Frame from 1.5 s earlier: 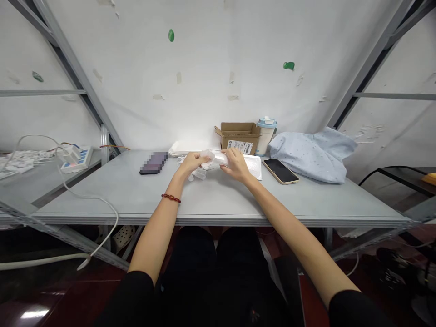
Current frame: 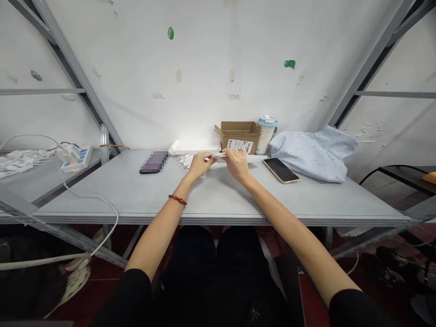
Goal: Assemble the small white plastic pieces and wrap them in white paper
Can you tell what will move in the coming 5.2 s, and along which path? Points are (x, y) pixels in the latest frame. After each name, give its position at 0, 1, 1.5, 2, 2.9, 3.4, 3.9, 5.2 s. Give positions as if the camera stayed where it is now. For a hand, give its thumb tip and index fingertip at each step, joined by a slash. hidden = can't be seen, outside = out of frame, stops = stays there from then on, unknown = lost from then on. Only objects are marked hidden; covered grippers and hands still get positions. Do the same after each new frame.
left hand: (216, 159)/(218, 160) (221, 168)/(224, 165) (219, 168)/(219, 170) (206, 155)/(206, 157) (202, 151)/(203, 152) (202, 151)/(204, 150) (204, 152)/(205, 150) (216, 161)/(221, 160)
right hand: (223, 154)/(220, 151) (236, 163)/(230, 157) (229, 167)/(227, 159) (226, 167)/(226, 159) (226, 168)/(227, 159) (226, 168)/(226, 159) (226, 167)/(226, 159) (225, 160)/(224, 143)

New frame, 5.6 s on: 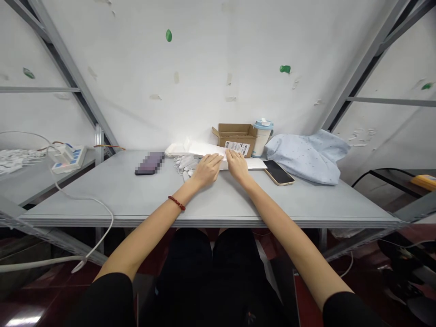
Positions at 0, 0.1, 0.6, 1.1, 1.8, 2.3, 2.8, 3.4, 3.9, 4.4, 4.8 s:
white paper pouch: (211, 150) (214, 150) (215, 151) (237, 163) (245, 165) (245, 166) (246, 166) (244, 167) stops
small white plastic piece: hidden hidden hidden hidden hidden hidden (194, 155) (210, 158) hidden hidden hidden
left hand: (217, 166)/(224, 162) (210, 159)/(214, 158) (191, 152)/(191, 148) (213, 160)/(213, 159) (201, 162)/(201, 165) (203, 162)/(202, 166) (195, 155)/(197, 158) (208, 157)/(209, 159) (203, 160)/(204, 160) (205, 165)/(205, 164) (204, 164)/(205, 164)
right hand: (230, 158)/(226, 149) (233, 158)/(228, 149) (229, 161)/(220, 147) (217, 170)/(218, 147) (226, 165)/(225, 151) (224, 167)/(224, 153) (224, 168)/(225, 153) (222, 166)/(223, 151) stops

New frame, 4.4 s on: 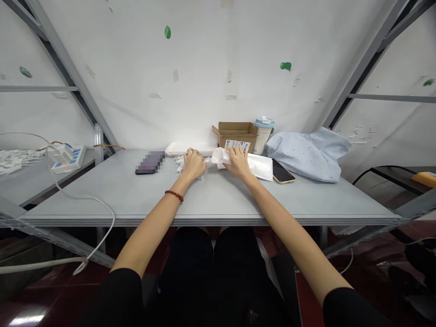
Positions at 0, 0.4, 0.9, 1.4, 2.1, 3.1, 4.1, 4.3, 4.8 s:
white paper pouch: (243, 163) (243, 164) (243, 164) (243, 164) (240, 163) (241, 164) (232, 165) (230, 163) (241, 160)
left hand: (206, 163)/(205, 163) (205, 163)/(205, 163) (198, 151)/(201, 154) (203, 153)/(205, 156) (206, 156)/(206, 157) (201, 150)/(201, 152) (207, 163)/(211, 163) (208, 160)/(209, 159) (205, 150)/(203, 146)
right hand: (225, 162)/(225, 149) (225, 162)/(225, 149) (225, 163)/(225, 149) (225, 162)/(225, 149) (223, 162)/(222, 150) (224, 162)/(224, 149) (215, 167)/(210, 154) (217, 164)/(210, 154) (225, 158)/(218, 154)

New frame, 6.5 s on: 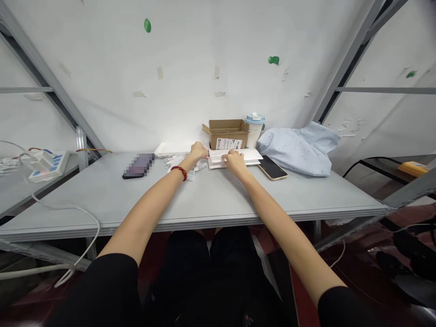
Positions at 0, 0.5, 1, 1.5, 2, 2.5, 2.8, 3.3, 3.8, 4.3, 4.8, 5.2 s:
white paper pouch: hidden hidden (182, 149) (179, 150) (202, 143) (205, 152) (205, 153) (228, 161) (223, 157) (229, 153) stops
left hand: (207, 155)/(208, 151) (192, 151)/(194, 149) (193, 152)/(195, 150) (190, 146)/(193, 147) (216, 162)/(220, 163) (172, 146)/(167, 143) (180, 153)/(180, 149) (207, 164)/(206, 159) (196, 153)/(193, 156) (187, 157)/(184, 157) (189, 166)/(189, 163) (179, 144)/(176, 143)
right hand: (228, 161)/(223, 160) (226, 160)/(221, 164) (224, 161)/(219, 164) (218, 163)/(218, 158) (221, 157)/(219, 149) (224, 159)/(213, 151) (222, 161)/(212, 149) (211, 172)/(208, 147) (215, 165)/(212, 145) (223, 159)/(221, 143) stops

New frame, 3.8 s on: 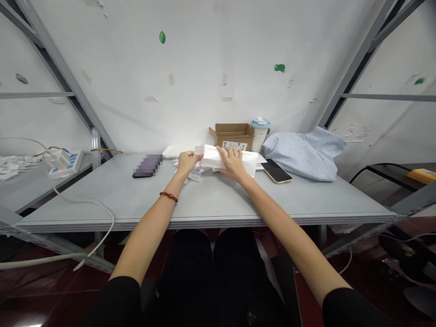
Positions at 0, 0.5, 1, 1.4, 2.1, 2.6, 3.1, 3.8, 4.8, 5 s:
white paper pouch: (228, 160) (234, 156) (235, 157) (234, 158) (228, 159) (234, 157) (237, 158) (237, 158) (228, 159) (231, 158)
small white plastic piece: hidden hidden hidden (187, 150) (199, 152) hidden hidden hidden hidden hidden
left hand: (203, 155)/(200, 158) (194, 159)/(191, 158) (195, 167)/(196, 165) (187, 146)/(184, 145) (198, 153)/(199, 153) (198, 155)/(200, 153) (209, 171)/(211, 166) (192, 145)/(190, 143) (203, 150)/(204, 157) (196, 147)/(201, 149)
right hand: (220, 167)/(218, 148) (228, 162)/(227, 145) (228, 163)/(227, 147) (227, 164)/(226, 148) (222, 164)/(221, 151) (226, 160)/(225, 148) (229, 160)/(229, 148) (228, 161)/(228, 150) (221, 162)/(219, 150) (224, 161)/(223, 150)

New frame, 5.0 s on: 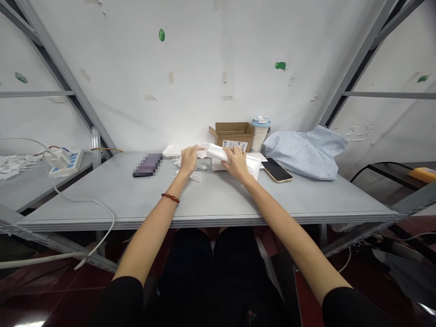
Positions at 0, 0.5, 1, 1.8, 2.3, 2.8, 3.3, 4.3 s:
left hand: (196, 146)/(201, 148) (201, 169)/(208, 166) (205, 167)/(209, 165) (200, 152)/(196, 149) (200, 149)/(193, 149) (199, 153)/(200, 155) (205, 154)/(202, 162) (212, 161)/(214, 158)

